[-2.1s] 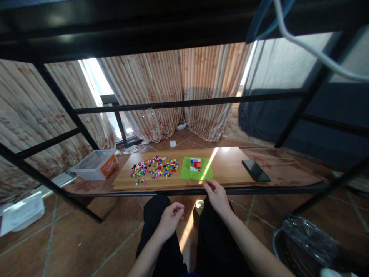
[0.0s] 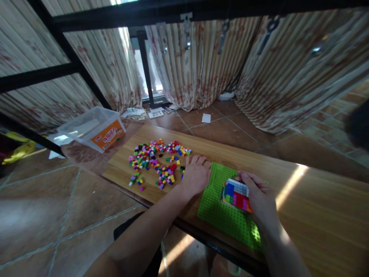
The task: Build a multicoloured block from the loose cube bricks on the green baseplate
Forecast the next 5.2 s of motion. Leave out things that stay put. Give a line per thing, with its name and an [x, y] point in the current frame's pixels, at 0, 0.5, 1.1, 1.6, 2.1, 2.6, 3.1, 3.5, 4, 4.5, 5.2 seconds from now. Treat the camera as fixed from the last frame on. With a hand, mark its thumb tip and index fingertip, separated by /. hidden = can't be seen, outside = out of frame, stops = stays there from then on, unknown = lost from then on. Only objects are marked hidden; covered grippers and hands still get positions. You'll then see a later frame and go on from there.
red brick: hidden hidden hidden hidden hidden hidden [210, 164] [233, 172] [247, 176] [239, 180] [240, 180]
left hand: [211, 171]/[211, 168] [189, 163]/[193, 161] [206, 175]/[208, 174] [177, 149]/[182, 142] [177, 149]/[182, 149] [179, 155]/[183, 156] [211, 168]/[214, 163] [230, 178]/[231, 165] [239, 172]/[240, 168] [231, 170]/[234, 169] [238, 175]/[239, 174]
right hand: [242, 173]/[238, 173] [240, 174]/[237, 173] [239, 174]/[237, 174] [239, 174]/[235, 174] [239, 175]/[234, 175] [239, 174]/[235, 174] [238, 170]/[233, 171] [235, 179]/[230, 167] [248, 180]/[247, 176] [238, 182]/[238, 178] [237, 184]/[237, 181]

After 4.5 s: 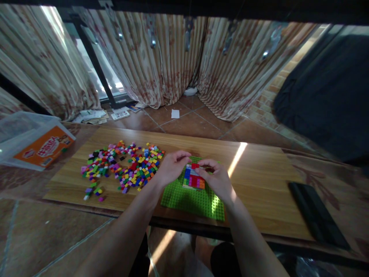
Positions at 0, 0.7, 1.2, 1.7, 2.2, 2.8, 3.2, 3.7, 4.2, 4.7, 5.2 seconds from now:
light blue brick: hidden hidden hidden hidden hidden hidden hidden hidden [175, 160] [183, 164] [183, 164]
left hand: [189, 160]/[193, 157] [195, 163]/[197, 161] [195, 165]/[196, 161] [195, 165]/[197, 161] [194, 165]/[197, 162] [166, 149]/[171, 147] [138, 154]/[144, 152] [143, 158]/[149, 153] [174, 161]/[177, 160] [183, 162]/[187, 165] [185, 162]/[187, 162]
right hand: [196, 169]/[197, 165] [195, 170]/[196, 168] [195, 171]/[196, 168] [198, 166]/[196, 167] [196, 165]/[196, 166] [197, 166]/[196, 164] [188, 188]/[188, 164] [182, 187]/[182, 163] [184, 186]/[188, 157] [184, 187]/[185, 160] [184, 187]/[185, 160]

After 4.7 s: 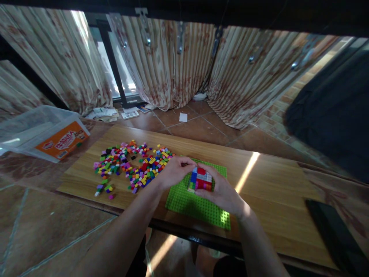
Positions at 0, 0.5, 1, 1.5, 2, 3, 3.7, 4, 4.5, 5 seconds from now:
left hand: [195, 167]/[199, 170] [197, 167]/[199, 167] [197, 167]/[199, 166] [197, 168]/[199, 167] [196, 167]/[200, 167] [198, 170]/[202, 165] [196, 164]/[197, 162] [157, 155]/[160, 153] [153, 159]/[160, 158] [196, 166]/[196, 164]
right hand: [195, 193]/[197, 165] [195, 193]/[197, 165] [196, 193]/[197, 165] [196, 192]/[197, 165] [194, 192]/[196, 165] [194, 190]/[197, 165] [195, 190]/[199, 167] [194, 189]/[199, 167] [193, 191]/[196, 167] [207, 174]/[208, 161]

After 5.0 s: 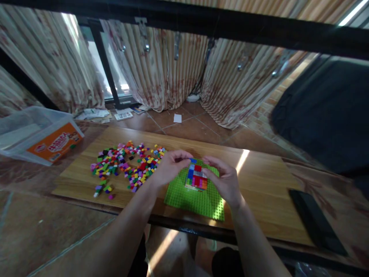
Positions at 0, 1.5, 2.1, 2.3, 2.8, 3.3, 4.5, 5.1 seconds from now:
blue brick: [193, 161] [205, 169] [205, 170] [206, 170] [205, 169] [207, 166] stops
left hand: [193, 163]/[193, 161] [202, 166]/[205, 168] [203, 168]/[206, 169] [203, 168]/[206, 169] [203, 166]/[206, 170] [181, 146]/[184, 151] [148, 169]/[156, 170] [149, 167]/[157, 168]
right hand: [203, 170]/[204, 158] [207, 169]/[203, 169] [207, 170]/[203, 170] [207, 170]/[203, 170] [207, 171]/[203, 169] [194, 192]/[200, 162] [161, 188]/[155, 186] [155, 190]/[154, 186]

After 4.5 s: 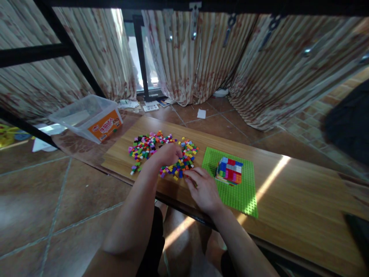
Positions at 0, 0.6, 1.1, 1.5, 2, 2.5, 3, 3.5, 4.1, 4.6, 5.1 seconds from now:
dark blue brick: [180, 175] [179, 176] [186, 171] [216, 159] [243, 158] [244, 164] [239, 167] [239, 167] hidden hidden hidden
right hand: [187, 178]/[181, 174] [181, 178]/[179, 175] [190, 170]/[183, 170] [221, 161]/[215, 158] [247, 161]/[245, 158] [248, 165]/[243, 164] [242, 164]/[241, 163] [241, 163]/[240, 160] [263, 160]/[258, 158] [196, 175]/[189, 173] [173, 178]/[173, 169]

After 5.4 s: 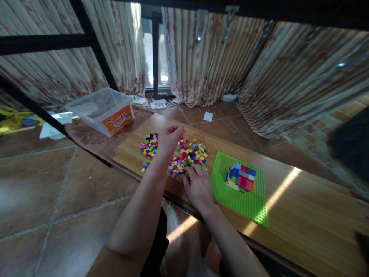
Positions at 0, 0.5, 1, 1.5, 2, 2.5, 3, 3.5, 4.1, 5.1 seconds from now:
dark blue brick: [187, 175] [209, 165] [256, 167] [246, 170] [238, 170] [238, 169] [240, 168] [241, 168] [238, 169] [243, 165]
left hand: [184, 127]/[184, 130] [195, 134]/[196, 136] [229, 164]/[232, 168] [231, 166]/[234, 169] [234, 169]/[236, 172] [235, 168]/[236, 172] [245, 169]/[243, 172] [242, 169]/[240, 168] [233, 164]/[234, 168] [237, 164]/[235, 167]
right hand: [184, 175]/[182, 169] [208, 170]/[208, 163] [256, 171]/[254, 164] [249, 174]/[245, 167] [241, 175]/[238, 167] [241, 174]/[238, 166] [243, 174]/[240, 164] [245, 173]/[242, 170] [247, 171]/[242, 168] [250, 169]/[246, 166]

